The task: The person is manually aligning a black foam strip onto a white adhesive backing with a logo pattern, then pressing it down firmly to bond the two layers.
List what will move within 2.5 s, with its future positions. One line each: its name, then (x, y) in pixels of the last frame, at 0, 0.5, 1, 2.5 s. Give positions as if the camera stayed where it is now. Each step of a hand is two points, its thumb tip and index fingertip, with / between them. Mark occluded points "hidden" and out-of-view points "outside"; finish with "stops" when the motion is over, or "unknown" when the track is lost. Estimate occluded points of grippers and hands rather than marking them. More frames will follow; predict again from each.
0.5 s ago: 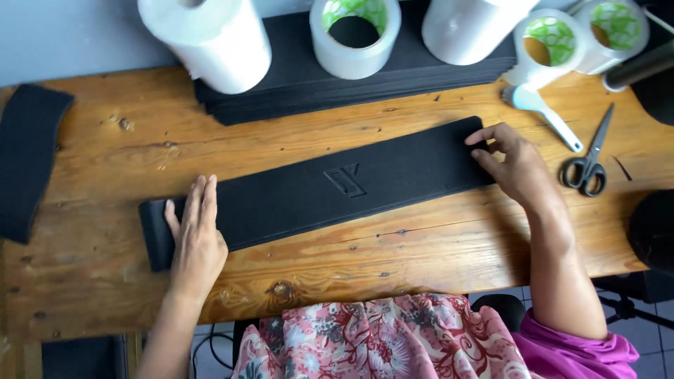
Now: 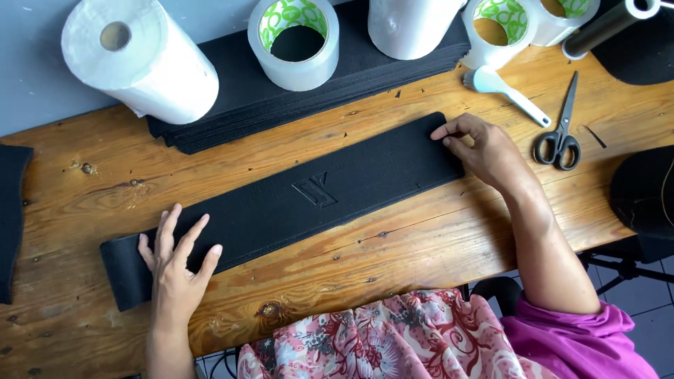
left hand: (218, 249)/(207, 220) (206, 255)/(212, 213) (219, 243)/(225, 209) (278, 226)/(285, 196)
right hand: (449, 142)/(435, 137) (435, 147)/(434, 133) (432, 148)/(432, 128) (419, 185)/(419, 154)

